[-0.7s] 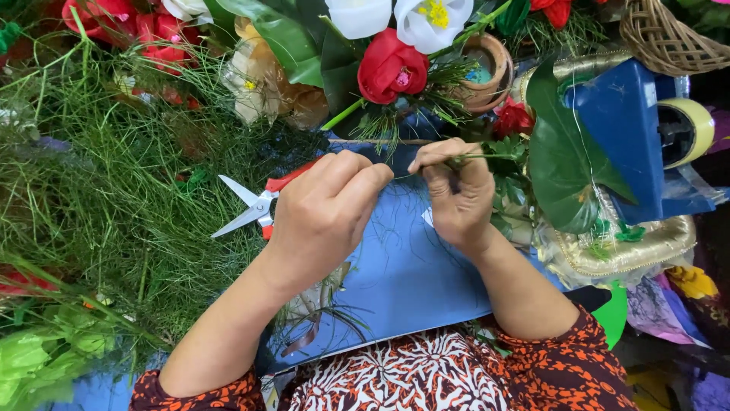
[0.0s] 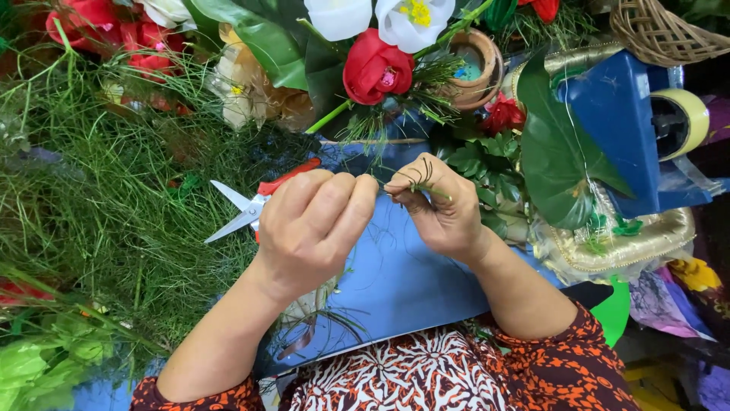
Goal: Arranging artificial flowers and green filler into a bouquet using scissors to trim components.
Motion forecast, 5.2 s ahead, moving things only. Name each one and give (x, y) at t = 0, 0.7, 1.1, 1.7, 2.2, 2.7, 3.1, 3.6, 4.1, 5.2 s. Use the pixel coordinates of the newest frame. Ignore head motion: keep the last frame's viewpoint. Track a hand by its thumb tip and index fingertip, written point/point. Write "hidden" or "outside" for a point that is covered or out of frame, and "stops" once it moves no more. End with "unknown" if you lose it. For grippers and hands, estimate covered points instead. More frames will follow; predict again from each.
small green needle-leaf sprig: (417, 183) (387, 202) (423, 169) (406, 199) (469, 139) (445, 139) (441, 130) (431, 126) (421, 133) (419, 125)
left hand: (355, 192)/(369, 183) (367, 192)/(371, 183) (347, 168)/(350, 141) (391, 198)/(401, 197) (329, 191)/(335, 150) (354, 187)/(360, 141) (358, 171)/(367, 127) (347, 159)/(367, 126) (355, 165)/(365, 125) (368, 166)/(365, 137)
right hand: (400, 188)/(392, 186) (384, 207)/(378, 206) (397, 187)/(398, 180) (379, 204)/(374, 205) (435, 127)/(439, 127) (418, 128)/(419, 125) (411, 117)/(418, 110) (409, 111)/(416, 106) (406, 113)/(409, 106) (411, 109)/(407, 106)

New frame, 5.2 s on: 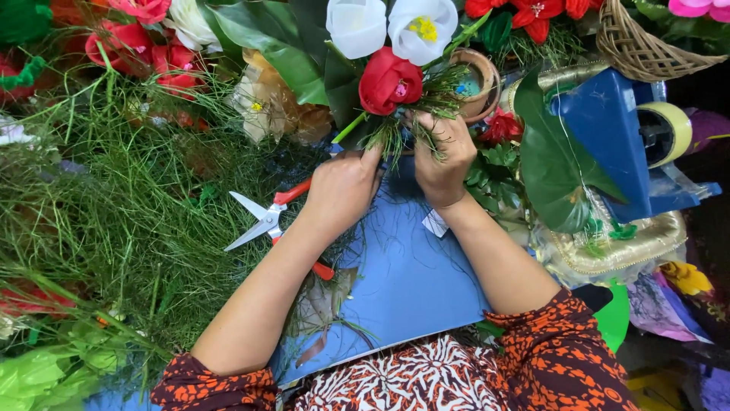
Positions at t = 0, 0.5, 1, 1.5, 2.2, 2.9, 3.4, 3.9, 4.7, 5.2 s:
small green needle-leaf sprig: (427, 135) (423, 125) (419, 120) (421, 120) (426, 104) (420, 117) stops
left hand: (376, 175)/(373, 148) (376, 170)/(375, 146) (374, 166)/(371, 147) (375, 166)/(369, 158) (373, 166)/(369, 161) (351, 165)/(345, 156) (348, 158)/(340, 157) (344, 157)/(345, 144) (335, 162)/(339, 152) (342, 165)/(337, 158)
right hand: (417, 121)/(415, 118) (410, 110)/(407, 107) (402, 112)/(408, 103) (412, 119)/(411, 109) (403, 108)/(402, 110) (405, 144)/(404, 134) (393, 152)/(381, 141) (397, 160)/(384, 151) (502, 113)/(471, 112) (492, 102)/(468, 90)

